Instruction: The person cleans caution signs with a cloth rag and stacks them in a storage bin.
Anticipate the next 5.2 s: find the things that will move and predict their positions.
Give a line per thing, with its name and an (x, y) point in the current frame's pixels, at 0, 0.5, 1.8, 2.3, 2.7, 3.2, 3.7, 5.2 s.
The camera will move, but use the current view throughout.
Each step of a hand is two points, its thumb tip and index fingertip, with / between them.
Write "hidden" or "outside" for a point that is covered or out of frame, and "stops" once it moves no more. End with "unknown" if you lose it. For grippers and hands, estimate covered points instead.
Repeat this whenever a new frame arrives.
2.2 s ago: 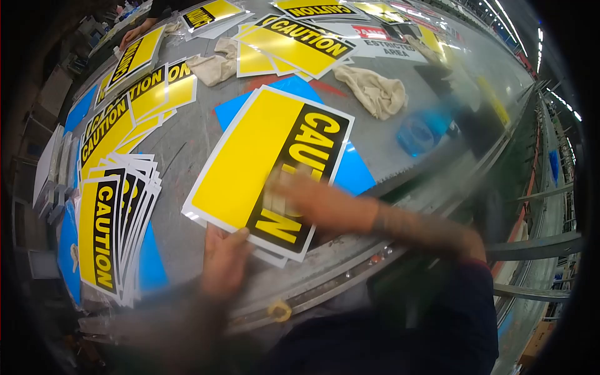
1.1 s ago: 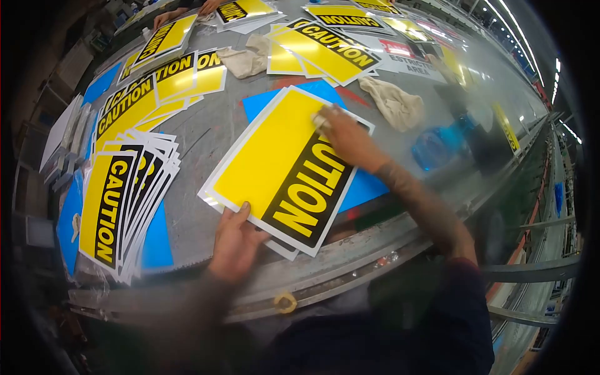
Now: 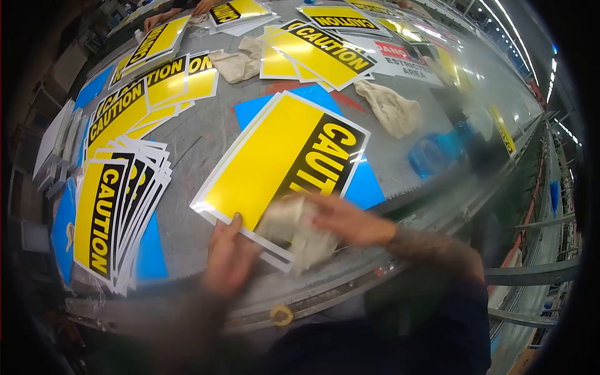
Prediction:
beige cloth rag: (295, 230) (313, 123) hidden (332, 127) (313, 152) (313, 151) (312, 151) (290, 169)
yellow caution sign: (283, 171) (283, 174) (97, 191) (103, 212) stops
left hand: (237, 213)/(243, 199) (241, 215)/(245, 200) (71, 243)/(67, 232) (115, 233)/(100, 221) (214, 201)/(193, 186) (208, 188)/(199, 146) (202, 163)/(200, 119) (223, 204)/(228, 193)
right hand: (301, 221)/(282, 203) (319, 140)/(308, 117) (355, 120)/(342, 105) (346, 142)/(337, 119) (325, 172)/(314, 149) (325, 172)/(309, 147) (321, 170)/(307, 145) (307, 186)/(291, 163)

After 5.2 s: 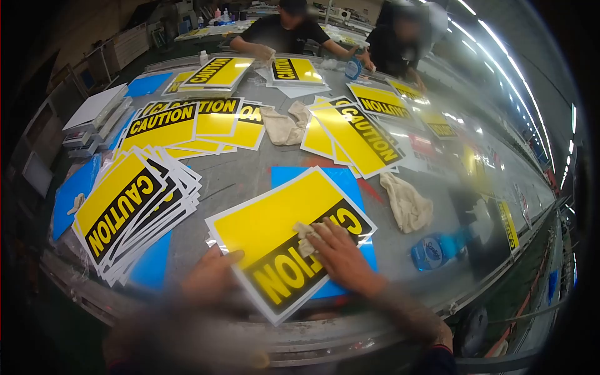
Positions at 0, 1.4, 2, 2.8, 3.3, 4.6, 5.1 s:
beige cloth rag: (306, 239) (312, 182) (275, 206) (256, 239) (242, 262) (235, 282) (310, 219)
yellow caution sign: (289, 241) (287, 244) (287, 244) (301, 234) (292, 238) (292, 237) (311, 224)
left hand: (240, 251)/(246, 242) (242, 259)/(244, 248) (241, 256)/(243, 246) (249, 272)/(255, 247) (234, 246)/(247, 242) (233, 244)/(262, 255) (251, 263)/(254, 243)
right hand: (316, 257)/(308, 235) (308, 201)/(306, 185) (284, 218)/(276, 202) (318, 231)/(316, 203) (265, 284)/(251, 261) (237, 310)/(236, 273) (306, 243)/(315, 215)

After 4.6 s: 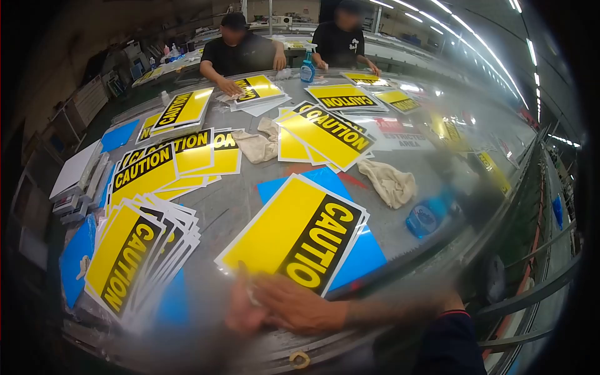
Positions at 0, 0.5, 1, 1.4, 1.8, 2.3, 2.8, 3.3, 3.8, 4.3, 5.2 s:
beige cloth rag: (255, 296) (305, 221) (303, 221) (304, 223) (304, 221) (313, 229) (282, 264) (277, 266) (311, 209) (323, 209) (317, 200)
yellow caution sign: (293, 242) (307, 226) (315, 225) (317, 224) (315, 222) (304, 222) (302, 222) (299, 224) (299, 227) stops
left hand: (243, 262)/(272, 265) (265, 274)/(261, 257) (254, 282)/(262, 271) (249, 273)/(261, 263) (284, 256)/(287, 249) (267, 251)/(277, 247) (260, 248)/(277, 246) (266, 251)/(281, 246) (274, 257)/(279, 251) (275, 262)/(274, 254) (279, 261)/(284, 255)
right hand: (265, 320)/(254, 287) (308, 243)/(308, 216) (307, 243)/(309, 216) (309, 245)/(311, 219) (310, 243)/(311, 214) outside (295, 274)/(286, 244) (284, 288)/(273, 265) (317, 219)/(311, 204) (320, 225)/(322, 202) (314, 215)/(313, 194)

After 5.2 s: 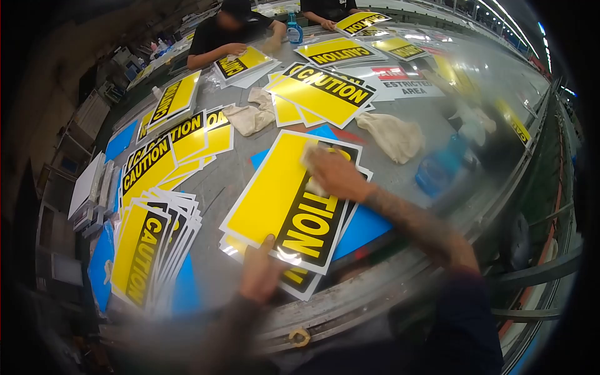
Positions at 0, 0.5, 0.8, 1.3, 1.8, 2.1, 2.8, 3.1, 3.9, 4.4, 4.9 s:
beige cloth rag: (313, 164) (283, 237) (304, 184) (299, 187) (279, 246) (325, 155) (311, 156) (292, 149) (305, 176) (313, 178) (322, 180)
yellow caution sign: (293, 199) (294, 194) (291, 199) (292, 199) (294, 193) (288, 200) (290, 197) (289, 196) (288, 200) (127, 231) (144, 246)
left hand: (273, 235)/(280, 227) (262, 231)/(277, 225) (263, 232)/(276, 225) (265, 234)/(274, 227) (260, 233)/(275, 227) (265, 232)/(275, 226) (267, 234)/(275, 227) (269, 232)/(275, 226) (267, 232)/(275, 224) (99, 276)/(100, 271) (139, 266)/(132, 258)
right hand: (311, 180)/(307, 158) (296, 247)/(283, 235) (311, 198)/(300, 181) (309, 202)/(296, 187) (298, 261)/(276, 246) (327, 172)/(319, 159) (319, 169)/(309, 153) (295, 163)/(288, 148) (311, 193)/(300, 178) (341, 159)/(328, 141) (333, 186)/(321, 171)

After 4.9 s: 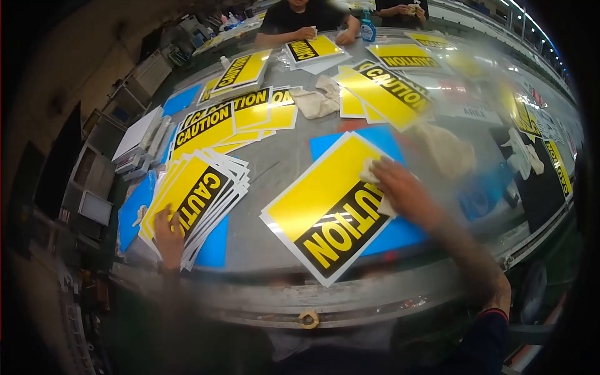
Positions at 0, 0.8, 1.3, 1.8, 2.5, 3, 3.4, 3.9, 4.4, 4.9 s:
beige cloth rag: (373, 175) (374, 179) (312, 229) (331, 162) (364, 160) (288, 249) (361, 174) (369, 147) (376, 153) (386, 156)
yellow caution sign: (330, 206) (348, 195) (341, 200) (332, 203) (331, 202) (335, 201) (329, 203) stops
left hand: (176, 216)/(170, 206) (244, 174)/(263, 172) (291, 224)/(290, 215) (292, 224)/(290, 218) (293, 228)/(293, 218) (277, 215)/(298, 215) (290, 220)/(301, 215) (299, 228)/(308, 223) (313, 237)/(319, 229) (312, 235)/(319, 227)
right hand: (382, 184)/(375, 167) (379, 191)/(375, 174) (327, 250)/(315, 228) (338, 176)/(334, 163) (366, 182)/(363, 160) (294, 265)/(282, 239) (365, 195)/(359, 177) (373, 162)/(370, 146) (381, 167)/(378, 150) (386, 177)/(384, 155)

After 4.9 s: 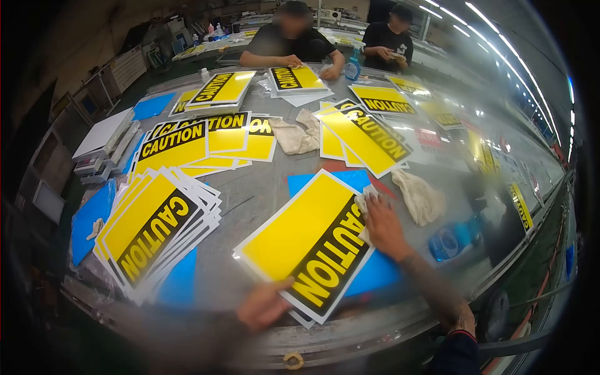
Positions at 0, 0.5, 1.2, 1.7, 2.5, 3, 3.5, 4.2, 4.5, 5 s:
beige cloth rag: (366, 202) (312, 259) (339, 235) (278, 283) (337, 228) (369, 220) (301, 260) (348, 196) hidden hidden
yellow caution sign: (309, 242) (313, 240) (314, 240) (317, 238) (313, 243) (316, 241) (313, 244) (305, 245) (265, 248) (152, 224)
left hand: (293, 278)/(297, 268) (292, 278)/(295, 267) (288, 284)/(291, 271) (265, 258)/(289, 260) (285, 269)/(295, 270) (285, 271)/(293, 267) (286, 268)/(296, 266) (279, 263)/(298, 263) (231, 259)/(239, 243) (113, 237)/(96, 234)
right hand: (364, 221)/(363, 201) (319, 281)/(311, 257) (340, 262)/(342, 238) (288, 311)/(279, 283) (344, 247)/(342, 226) (367, 238)/(371, 218) (315, 277)/(304, 257) (357, 210)/(354, 195) (366, 197)/(362, 185) (376, 186)/(375, 172)

